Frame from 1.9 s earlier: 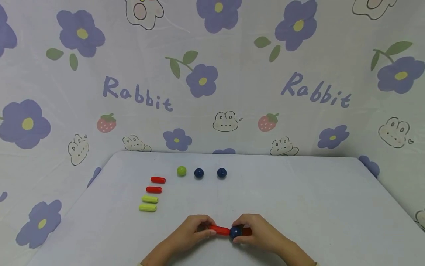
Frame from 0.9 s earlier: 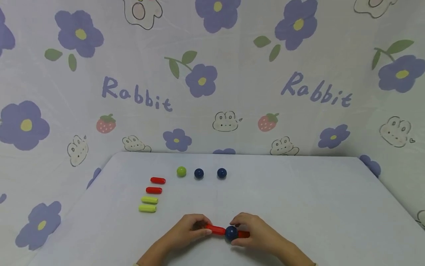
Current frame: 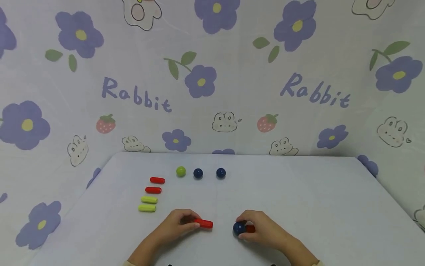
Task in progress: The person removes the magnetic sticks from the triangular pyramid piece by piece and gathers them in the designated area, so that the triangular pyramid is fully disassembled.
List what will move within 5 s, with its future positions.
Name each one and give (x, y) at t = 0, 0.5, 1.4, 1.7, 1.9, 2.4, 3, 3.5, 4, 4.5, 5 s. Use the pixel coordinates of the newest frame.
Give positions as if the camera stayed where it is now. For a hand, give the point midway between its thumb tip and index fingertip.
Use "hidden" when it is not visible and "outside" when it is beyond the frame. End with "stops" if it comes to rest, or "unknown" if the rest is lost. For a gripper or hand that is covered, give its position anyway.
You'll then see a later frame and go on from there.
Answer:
red magnetic stick: (203, 223) (190, 222) (143, 218) stops
dark blue magnetic ball: (239, 228) (239, 228) (239, 228) (239, 228) (239, 228) (239, 228) (239, 229) (236, 227) (231, 228) (229, 228) (217, 219)
left hand: (206, 214) (193, 213) (150, 207) (150, 208) (150, 208) (151, 210) (148, 208) (169, 203) (230, 218) (235, 219) (224, 211)
right hand: (238, 220) (239, 220) (238, 220) (238, 220) (238, 220) (238, 220) (245, 219) (249, 221) (244, 222) (242, 221) (245, 219)

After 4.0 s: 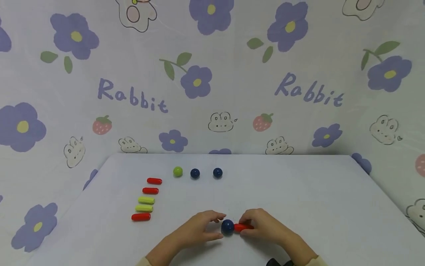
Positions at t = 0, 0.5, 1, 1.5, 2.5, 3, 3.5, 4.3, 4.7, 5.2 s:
dark blue magnetic ball: (227, 227) (226, 227) (213, 218) (210, 206) (236, 174) stops
red magnetic stick: (243, 228) (242, 228) (245, 225) (248, 221) (251, 219) (253, 218) (253, 218) (253, 218) (253, 218) (236, 232)
left hand: (227, 217) (231, 218) (221, 210) (216, 198) (240, 170) (239, 167) (238, 168) (238, 165) (244, 188) (232, 222)
right hand: (241, 220) (238, 220) (242, 218) (245, 214) (249, 212) (253, 209) (253, 210) (252, 211) (250, 209) (239, 221)

